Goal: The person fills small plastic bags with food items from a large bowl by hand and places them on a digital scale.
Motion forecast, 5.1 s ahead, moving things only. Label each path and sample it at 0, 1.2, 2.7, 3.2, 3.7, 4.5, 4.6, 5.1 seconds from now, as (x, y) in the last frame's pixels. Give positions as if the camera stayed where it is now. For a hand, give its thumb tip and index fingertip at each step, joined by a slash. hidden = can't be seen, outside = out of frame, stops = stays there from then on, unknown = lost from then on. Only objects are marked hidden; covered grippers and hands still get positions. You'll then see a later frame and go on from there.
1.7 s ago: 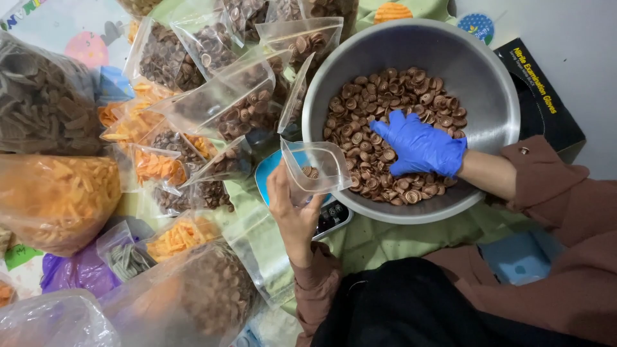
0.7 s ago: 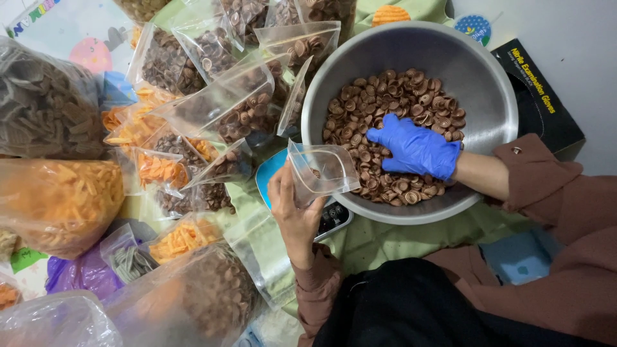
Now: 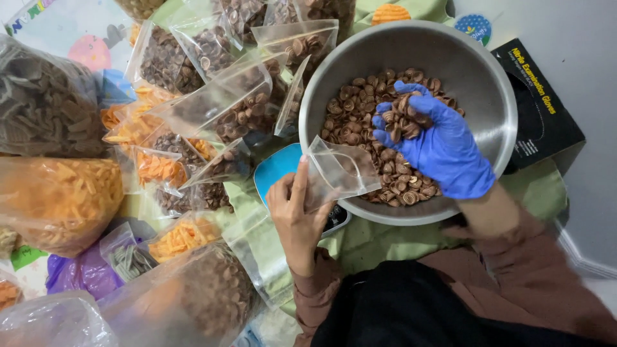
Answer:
handful of brown spiral snacks: (403, 118) (391, 141) (390, 152) (387, 152) (385, 157) stops
left hand: (340, 188)/(303, 160) (347, 196)/(319, 162) stops
right hand: (413, 103)/(403, 84) (429, 115)/(390, 106) (415, 118)/(375, 118) (398, 118)/(368, 126) (390, 114)/(368, 120) (393, 110)/(369, 116) (396, 112)/(372, 118) (392, 120)/(366, 116)

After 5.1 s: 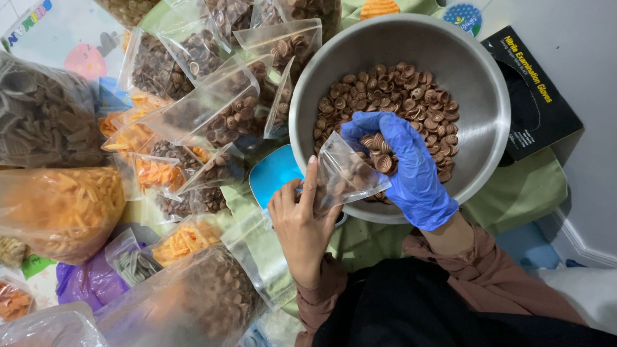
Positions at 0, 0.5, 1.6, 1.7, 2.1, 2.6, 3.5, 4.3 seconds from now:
small clear zip bag: (344, 175) (344, 177) (337, 177) (335, 177) (331, 181) (326, 189) (269, 196) (269, 193)
handful of brown spiral snacks: (377, 155) (368, 160) (358, 174) (356, 175) hidden hidden hidden hidden
left hand: (341, 196)/(313, 162) (340, 196)/(314, 162) (340, 189)/(305, 160) (340, 189)/(303, 161) (335, 190)/(295, 162) (343, 194)/(287, 161) (319, 208)/(203, 226) (257, 268)/(196, 268)
right hand: (384, 118)/(358, 115) (374, 128)/(345, 116) (359, 153)/(340, 113) (359, 156)/(339, 112) (358, 169)/(338, 114) (353, 180)/(316, 147) (338, 136)/(325, 137) (346, 155)/(322, 136)

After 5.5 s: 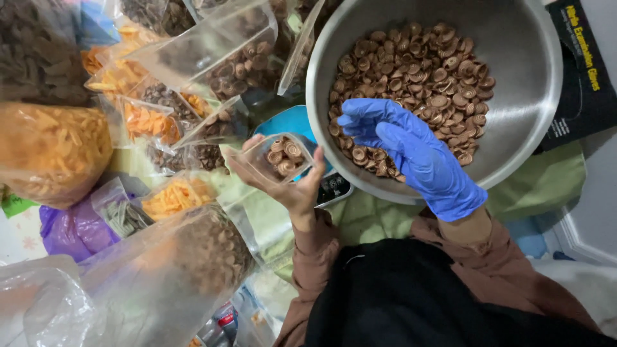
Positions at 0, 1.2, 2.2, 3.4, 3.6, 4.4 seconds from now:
small clear zip bag: (281, 159) (277, 152) (296, 133) (324, 128) (334, 129) (354, 129)
handful of brown spiral snacks: hidden hidden hidden (374, 82) (399, 71) (437, 72)
left hand: (318, 145)/(228, 155) (339, 149)/(228, 162) (324, 142)/(261, 119) (341, 144)/(290, 113) (342, 146)/(294, 110) (350, 150)/(318, 113)
right hand: (379, 125)/(349, 108) (362, 126)/(341, 110) (362, 155)/(335, 100) (352, 102)/(349, 76) (392, 62)/(390, 38) (489, 36)/(443, 31)

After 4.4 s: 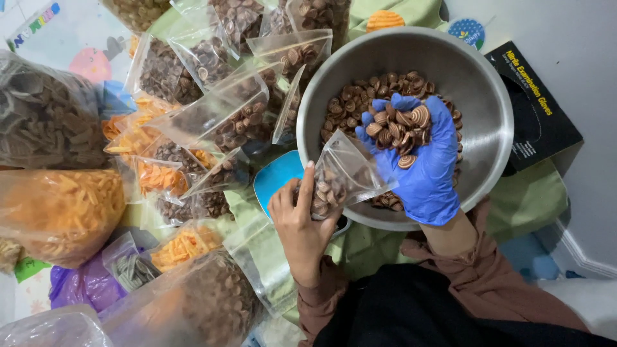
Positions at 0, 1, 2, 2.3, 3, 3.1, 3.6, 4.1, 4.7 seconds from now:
small clear zip bag: (342, 177) (343, 176) (345, 176) (346, 177) (342, 179) (341, 178) (343, 181) (316, 183) (272, 201)
handful of brown spiral snacks: (399, 130) (398, 141) (391, 148) (386, 157) (368, 175) (366, 175) hidden hidden hidden
left hand: (342, 196)/(310, 167) (338, 203)/(312, 166) (340, 202)/(313, 167) (339, 201)/(314, 166) (336, 199)/(310, 167) (341, 200)/(311, 168) (342, 201)/(311, 168) (325, 191)/(279, 168) (313, 193)/(228, 204)
right hand: (432, 102)/(398, 100) (422, 117)/(394, 115) (402, 117)/(365, 110) (395, 122)/(360, 111) (385, 136)/(363, 124) (386, 144)/(365, 131) (391, 154)/(372, 143) (370, 113)/(355, 109) (369, 155)/(347, 128)

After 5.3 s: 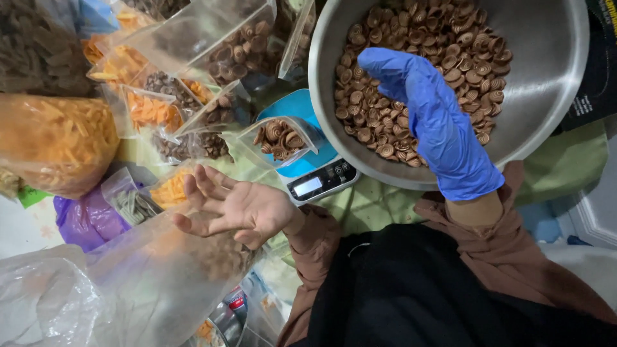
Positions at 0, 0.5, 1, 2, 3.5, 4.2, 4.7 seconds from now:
small clear zip bag: (277, 141) (277, 141) (286, 112) (319, 118) (316, 114) (320, 115) (270, 151)
left hand: (235, 238)/(179, 221) (254, 170)/(190, 176) (325, 119)/(257, 99) (286, 131)/(294, 104) (289, 134)/(284, 104) (310, 137)/(282, 103) (319, 155)/(198, 159)
right hand: (418, 77)/(368, 58) (407, 84)/(369, 60) (404, 83)/(365, 62) (453, 45)/(430, 36) (441, 52)/(423, 43) (441, 51)/(422, 41) (436, 61)/(406, 50)

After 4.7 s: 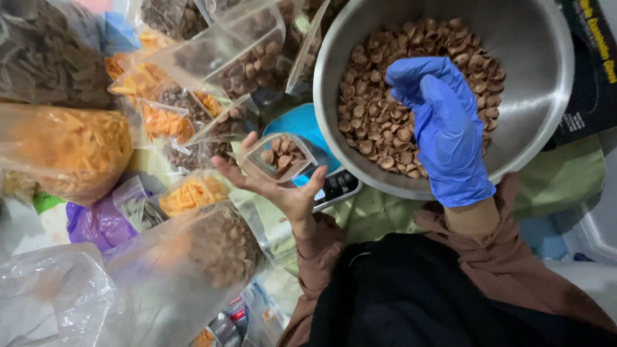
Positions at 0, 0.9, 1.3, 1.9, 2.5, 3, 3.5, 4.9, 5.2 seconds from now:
small clear zip bag: (279, 158) (280, 158) (285, 138) (310, 133) (315, 137) (278, 141) (275, 150) (295, 160) (291, 167)
left hand: (323, 163)/(214, 162) (265, 215)/(203, 206) (333, 139)/(239, 140) (293, 150)/(287, 130) (293, 151)/(293, 127) (308, 143)/(237, 138) (269, 202)/(202, 211) (327, 160)/(275, 146) (312, 194)/(286, 177)
right hand: (429, 79)/(403, 69) (426, 83)/(402, 72) (434, 82)/(413, 71) (437, 80)/(414, 71) (435, 79)/(416, 72) (436, 78)/(415, 70) (432, 82)/(408, 72) (306, 190)/(302, 144) (302, 199)/(287, 175)

